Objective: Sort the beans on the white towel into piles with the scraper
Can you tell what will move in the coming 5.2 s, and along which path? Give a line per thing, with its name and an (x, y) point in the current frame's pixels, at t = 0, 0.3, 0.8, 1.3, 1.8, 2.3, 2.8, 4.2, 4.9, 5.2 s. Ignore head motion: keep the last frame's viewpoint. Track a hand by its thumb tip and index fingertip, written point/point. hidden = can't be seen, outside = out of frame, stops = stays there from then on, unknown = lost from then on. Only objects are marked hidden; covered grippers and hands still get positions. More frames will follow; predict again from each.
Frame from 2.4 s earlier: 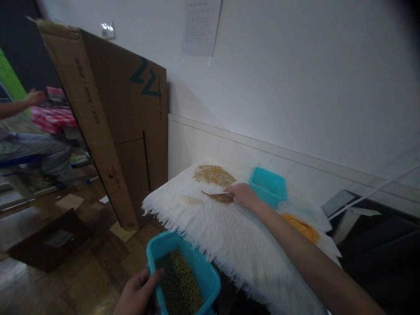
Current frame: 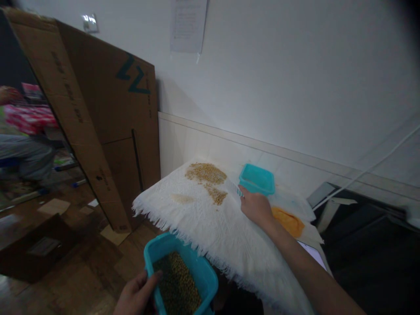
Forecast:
white slotted scraper: (237, 190) (228, 194) (226, 198) (233, 209) (231, 209) (225, 207) (224, 215) (240, 247) (239, 246) (232, 244)
left hand: (167, 270)/(157, 291) (171, 271)/(162, 289) (170, 271)/(162, 288) (167, 268)/(164, 282) (171, 270)/(163, 283) (171, 269)/(164, 285) (169, 266)/(164, 282) (173, 266)/(167, 287) (173, 264)/(168, 283) unknown
right hand: (244, 198)/(240, 186) (237, 205)/(231, 192) (227, 206)/(228, 201) (240, 220)/(237, 218) (237, 218)/(233, 215) (232, 211)/(229, 209) (231, 218)/(225, 214) (249, 254)/(241, 251) (248, 257)/(241, 254) (241, 254)/(234, 253)

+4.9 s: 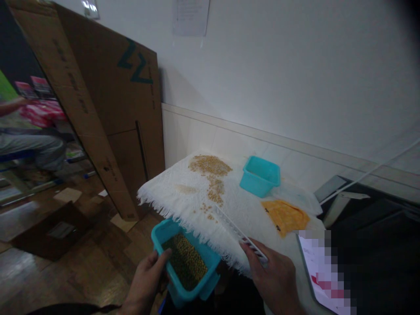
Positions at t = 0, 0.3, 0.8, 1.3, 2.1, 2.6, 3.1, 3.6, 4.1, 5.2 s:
teal plastic tub with beans: (186, 261) (186, 261) (186, 261) (185, 260) (183, 258) (182, 257) (181, 256) (178, 254) stops
white slotted scraper: (239, 234) (232, 232) (236, 241) (233, 244) (228, 229) (229, 228) (222, 228) (219, 233) (224, 221) (216, 213)
right hand: (247, 244)/(241, 242) (241, 241)/(234, 240) (245, 254)/(239, 251) (244, 256)/(234, 254) (235, 239)/(230, 237) (238, 236)/(234, 235) (231, 235)/(227, 234) (228, 239)/(222, 239) (231, 230)/(228, 227) (221, 219)/(220, 223)

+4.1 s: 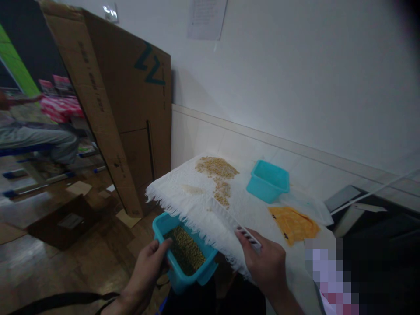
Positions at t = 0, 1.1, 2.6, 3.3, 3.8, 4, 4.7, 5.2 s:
white slotted scraper: (234, 224) (225, 216) (231, 224) (244, 220) (248, 220) (248, 222) (246, 222) (233, 228)
right hand: (241, 234)/(237, 231) (231, 222)/(229, 226) (240, 233)/(234, 231) (252, 230)/(250, 229) (253, 229)/(254, 228) (254, 233)/(254, 230) (252, 232)/(252, 230) (240, 235)/(236, 233)

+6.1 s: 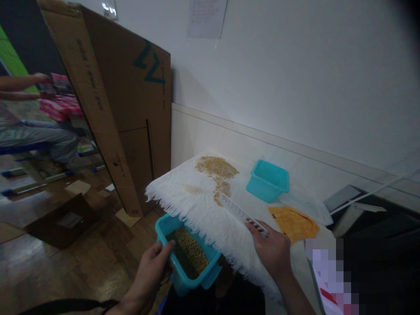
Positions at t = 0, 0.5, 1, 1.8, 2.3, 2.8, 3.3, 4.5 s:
white slotted scraper: (242, 216) (242, 220) (239, 226) (237, 205) (234, 205) (228, 220) (239, 206) (236, 202)
right hand: (248, 222)/(247, 221) (249, 226)/(247, 224) (246, 233)/(242, 232) (242, 211)/(241, 213) (240, 210)/(240, 212) (234, 225)/(231, 224) (245, 213)/(243, 213) (242, 206)/(241, 206)

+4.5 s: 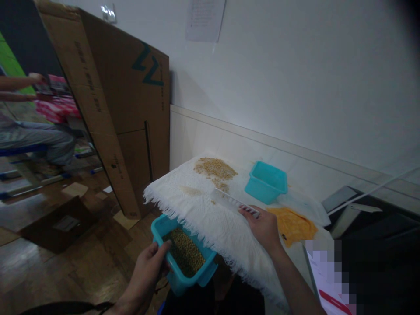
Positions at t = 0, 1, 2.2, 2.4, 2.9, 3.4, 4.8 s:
white slotted scraper: (235, 204) (224, 226) (238, 212) (237, 214) (236, 221) (226, 234) (233, 202)
right hand: (241, 208)/(240, 208) (234, 230)/(230, 230) (245, 217)/(244, 219) (244, 219)/(243, 221) (243, 225)/(242, 226) (233, 241)/(228, 239) (240, 208)/(240, 210)

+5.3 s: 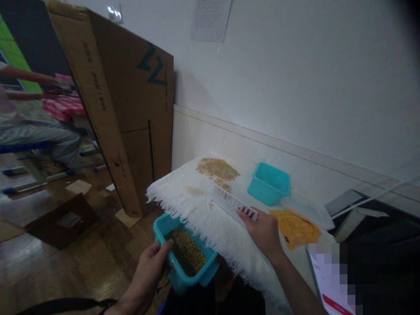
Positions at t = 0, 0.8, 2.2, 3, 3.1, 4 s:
white slotted scraper: (233, 204) (221, 236) (231, 197) (228, 208) (232, 204) (228, 209)
right hand: (239, 210)/(240, 215) (231, 238)/(226, 237) (237, 202)/(240, 211) (235, 211)/(235, 216) (237, 210)/(236, 213) (235, 215)/(234, 218)

